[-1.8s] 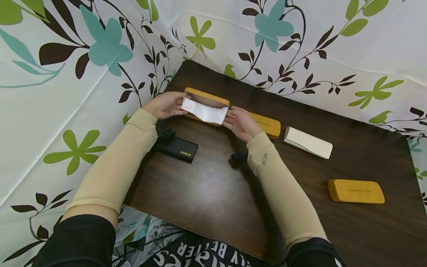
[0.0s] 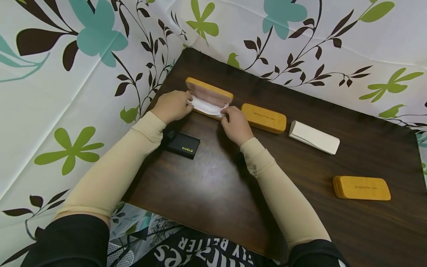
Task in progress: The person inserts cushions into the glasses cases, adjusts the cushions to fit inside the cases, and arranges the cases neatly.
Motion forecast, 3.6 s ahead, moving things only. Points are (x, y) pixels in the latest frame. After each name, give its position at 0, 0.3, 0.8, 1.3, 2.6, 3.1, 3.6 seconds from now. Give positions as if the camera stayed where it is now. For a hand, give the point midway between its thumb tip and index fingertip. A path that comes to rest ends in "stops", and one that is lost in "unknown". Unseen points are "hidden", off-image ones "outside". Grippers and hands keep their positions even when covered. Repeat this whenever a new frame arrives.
yellow glasses case: (208, 99) (208, 99) (208, 99) (208, 99) (208, 99) (209, 100) (207, 109)
left hand: (189, 101) (189, 109) (190, 111) (194, 113) unknown
right hand: (219, 113) (216, 115) (216, 116) (220, 116) (222, 119) (226, 102) (221, 106)

